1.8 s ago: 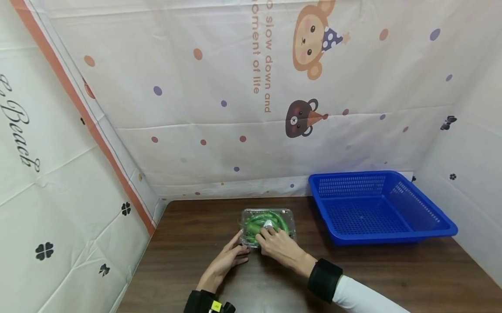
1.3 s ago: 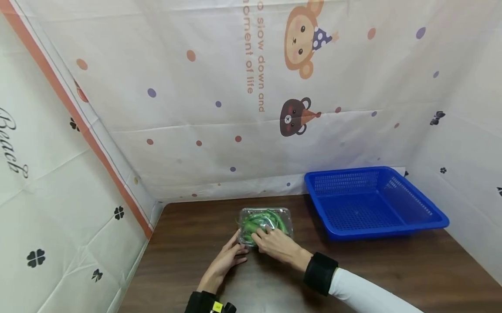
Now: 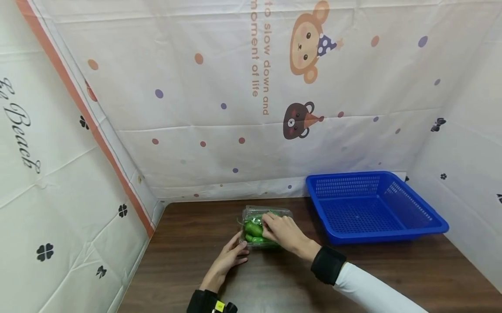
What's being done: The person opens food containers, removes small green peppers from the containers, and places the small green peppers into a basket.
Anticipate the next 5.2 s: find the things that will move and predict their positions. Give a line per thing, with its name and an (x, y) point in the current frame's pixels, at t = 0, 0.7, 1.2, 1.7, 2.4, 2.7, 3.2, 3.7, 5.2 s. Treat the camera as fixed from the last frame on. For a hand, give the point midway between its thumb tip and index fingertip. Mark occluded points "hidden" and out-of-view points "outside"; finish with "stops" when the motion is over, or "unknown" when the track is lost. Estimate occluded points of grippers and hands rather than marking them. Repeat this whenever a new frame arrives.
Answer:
right hand: (266, 231) (269, 208) (272, 190) (280, 183) (299, 195) (300, 196) (293, 199) (282, 210) (274, 235)

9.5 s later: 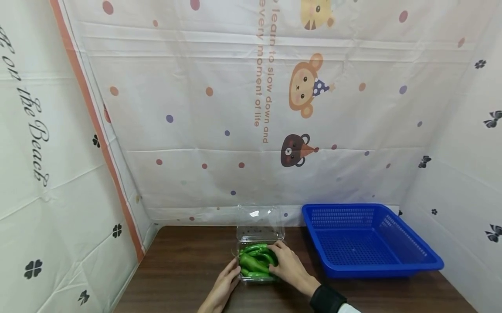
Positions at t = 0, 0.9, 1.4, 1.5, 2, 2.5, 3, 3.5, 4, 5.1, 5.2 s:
bunch of small green peppers: (269, 254) (269, 247) (270, 232) (270, 231) (272, 218) (273, 207) (269, 200) (273, 198) (277, 189) (297, 176) (299, 176)
right hand: (270, 260) (269, 251) (268, 236) (269, 233) (269, 219) (270, 208) (266, 202) (272, 199) (275, 191) (296, 177) (298, 176)

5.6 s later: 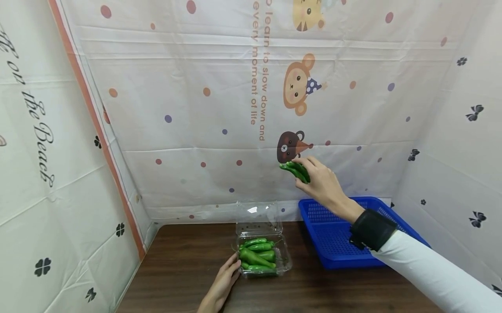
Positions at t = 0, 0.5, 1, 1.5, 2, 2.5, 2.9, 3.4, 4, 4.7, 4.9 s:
bunch of small green peppers: (298, 170) (300, 170) (308, 169) (315, 168) (316, 167) (320, 169) (323, 168) (327, 170) (326, 168) (333, 175) (335, 177)
right hand: (297, 171) (300, 171) (308, 169) (316, 168) (317, 167) (320, 169) (324, 167) (328, 170) (329, 168) (334, 175) (336, 176)

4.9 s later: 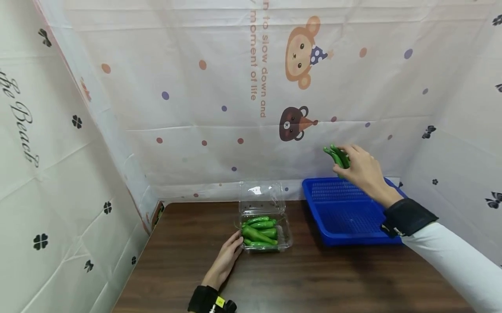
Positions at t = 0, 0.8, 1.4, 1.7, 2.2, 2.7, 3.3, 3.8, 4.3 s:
bunch of small green peppers: (340, 157) (340, 161) (341, 174) (338, 178) (334, 181) (334, 182) (331, 188) (331, 198) (330, 201)
right hand: (340, 157) (341, 162) (342, 174) (337, 179) (335, 182) (335, 185) (331, 192) (332, 201) (331, 203)

